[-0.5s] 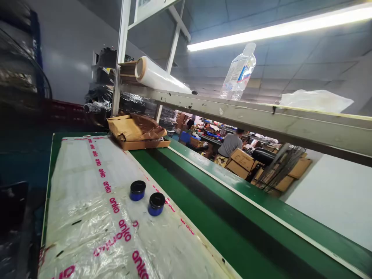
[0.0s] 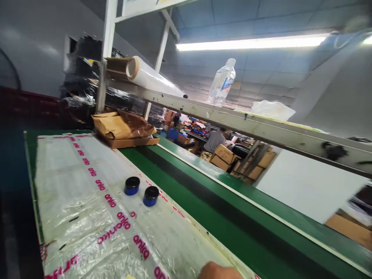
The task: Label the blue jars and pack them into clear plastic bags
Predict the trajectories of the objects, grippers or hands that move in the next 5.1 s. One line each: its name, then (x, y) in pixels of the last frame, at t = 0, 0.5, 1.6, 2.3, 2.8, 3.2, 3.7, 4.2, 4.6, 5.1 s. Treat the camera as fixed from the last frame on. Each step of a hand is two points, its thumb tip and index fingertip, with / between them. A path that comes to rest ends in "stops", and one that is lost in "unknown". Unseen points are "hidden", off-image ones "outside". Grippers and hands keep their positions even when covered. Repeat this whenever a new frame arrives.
blue jar with black lid: hidden outside outside outside outside (228, 258) (218, 253) (219, 254) (222, 253) (225, 255)

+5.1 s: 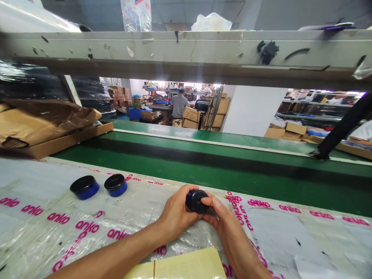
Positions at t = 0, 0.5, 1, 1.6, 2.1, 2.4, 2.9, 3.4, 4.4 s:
left hand: (202, 215)/(200, 192) (201, 214)/(200, 192) (203, 214)/(201, 192) (202, 213)/(202, 193) (203, 213)/(202, 193) (202, 214)/(201, 192) (203, 217)/(201, 191) (202, 212)/(200, 189) (192, 197)/(198, 187)

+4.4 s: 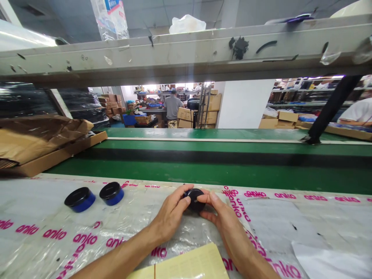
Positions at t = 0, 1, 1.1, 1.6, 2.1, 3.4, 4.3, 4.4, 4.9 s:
left hand: (187, 197)/(194, 187) (187, 201)/(195, 190) (187, 201)/(195, 190) (188, 206)/(195, 190) (189, 205)/(196, 190) (190, 199)/(194, 190) (186, 204)/(195, 190) stops

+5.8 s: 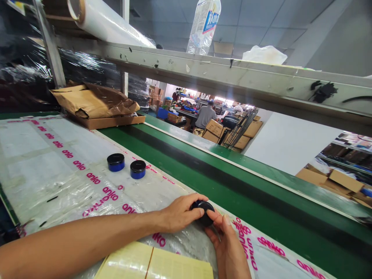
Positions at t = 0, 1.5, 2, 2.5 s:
left hand: (203, 213)/(209, 201) (209, 240)/(214, 205) (207, 232)/(209, 198) (198, 217)/(211, 206)
right hand: (225, 211)/(208, 212) (215, 216)/(213, 213) (232, 213)/(223, 209) (238, 215)/(230, 212)

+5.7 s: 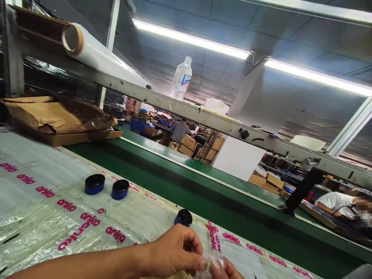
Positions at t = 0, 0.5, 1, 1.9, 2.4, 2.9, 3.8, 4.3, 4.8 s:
clear plastic bag: (209, 266) (199, 198) (187, 207) (189, 217) (188, 210) (189, 213) (189, 213) (190, 212) (185, 230)
left hand: (210, 266)/(200, 257) (188, 193)/(188, 195) (175, 209)/(177, 209) (172, 216)/(173, 219) (174, 215)/(175, 216) (175, 212)/(175, 215) (183, 229)/(184, 216) (186, 225)/(179, 222) (187, 213)/(177, 222)

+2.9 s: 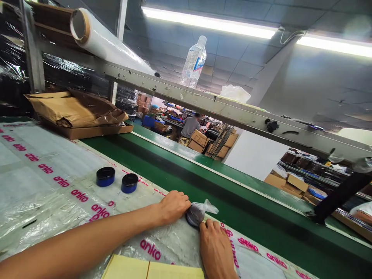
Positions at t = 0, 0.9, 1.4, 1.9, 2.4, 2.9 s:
blue jar with black lid: (195, 215) (195, 215) (199, 216) (198, 230) (196, 231) (201, 231)
clear plastic bag: (199, 212) (199, 212) (201, 212) (196, 231) (193, 232) (198, 231)
left hand: (185, 210)/(185, 213) (193, 230)/(195, 215) (196, 225)/(189, 221) (198, 213)/(187, 222) (197, 214)/(190, 219) (195, 210)/(194, 216)
right hand: (212, 233)/(202, 229) (205, 234)/(204, 220) (205, 226)/(199, 225) (204, 222)/(205, 222) (201, 225)/(201, 230) (214, 223)/(213, 230)

